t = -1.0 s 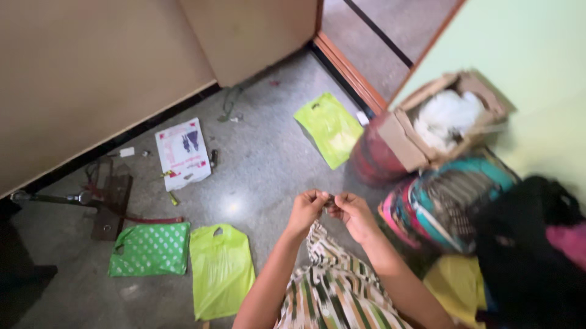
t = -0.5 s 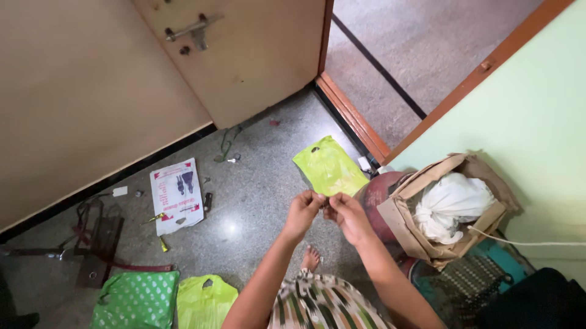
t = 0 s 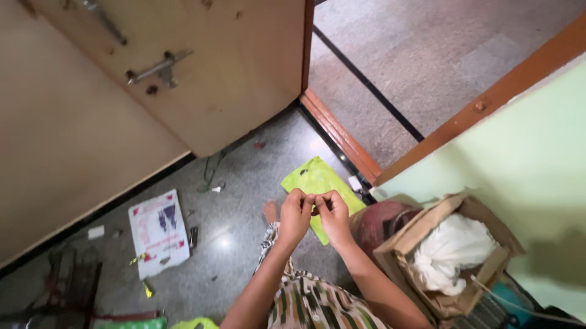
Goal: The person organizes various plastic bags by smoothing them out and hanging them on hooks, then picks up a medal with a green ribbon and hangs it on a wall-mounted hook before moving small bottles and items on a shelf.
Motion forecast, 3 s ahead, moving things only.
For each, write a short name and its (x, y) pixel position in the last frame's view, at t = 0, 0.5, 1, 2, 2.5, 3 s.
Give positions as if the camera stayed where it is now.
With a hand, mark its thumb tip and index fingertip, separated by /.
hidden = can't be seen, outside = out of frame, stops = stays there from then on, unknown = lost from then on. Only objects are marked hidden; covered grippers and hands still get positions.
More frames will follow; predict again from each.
small dark metal object: (314, 208) (310, 116) (333, 55) outside outside outside
left hand: (312, 195)/(305, 203) (306, 108)/(307, 118) (331, 45)/(332, 54) outside outside outside
right hand: (318, 197)/(319, 201) (317, 111)/(315, 117) (343, 54)/(336, 58) outside outside outside

